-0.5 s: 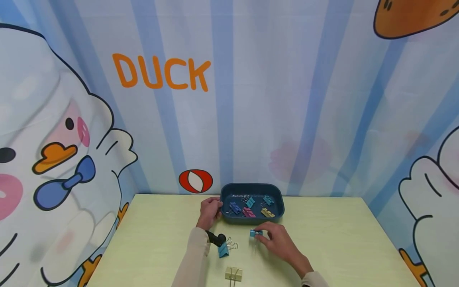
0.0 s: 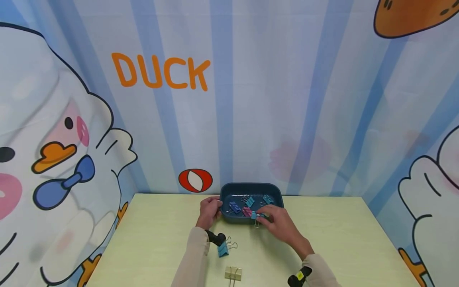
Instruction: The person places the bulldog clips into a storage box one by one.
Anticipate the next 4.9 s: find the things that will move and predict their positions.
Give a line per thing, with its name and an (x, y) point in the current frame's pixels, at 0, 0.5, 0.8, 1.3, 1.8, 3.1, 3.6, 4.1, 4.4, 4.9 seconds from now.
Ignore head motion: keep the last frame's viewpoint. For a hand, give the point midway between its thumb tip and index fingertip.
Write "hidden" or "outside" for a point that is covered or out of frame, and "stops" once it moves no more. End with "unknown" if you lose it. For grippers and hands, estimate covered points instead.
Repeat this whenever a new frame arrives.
small teal bulldog clip: (256, 215) (256, 196) (257, 189) (259, 188) hidden hidden hidden hidden hidden hidden
large pale yellow bulldog clip: (233, 274) (233, 274) (233, 274) (233, 274) (233, 274) (233, 273) (234, 278) (236, 282) (241, 269) (246, 242)
right hand: (254, 211) (255, 194) (255, 186) (256, 185) (250, 201) (234, 261) (236, 266) (239, 270) (242, 258) (248, 235)

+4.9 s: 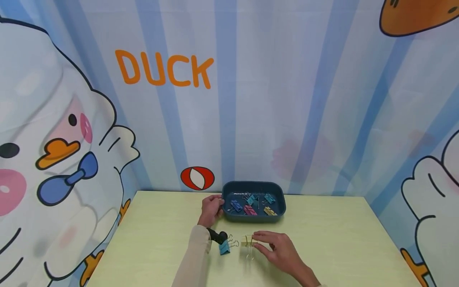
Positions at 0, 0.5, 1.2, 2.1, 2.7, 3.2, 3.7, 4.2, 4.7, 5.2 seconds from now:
large pale yellow bulldog clip: (247, 241) (255, 211) (263, 191) (260, 200) (257, 206) stops
larger teal bulldog clip: (224, 248) (224, 248) (224, 248) (224, 248) (224, 248) (224, 248) (225, 251) (233, 253) (239, 242) (248, 213)
right hand: (250, 233) (258, 207) (265, 189) (245, 207) (226, 236) (223, 239) (225, 242) (231, 245) (238, 235) (247, 210)

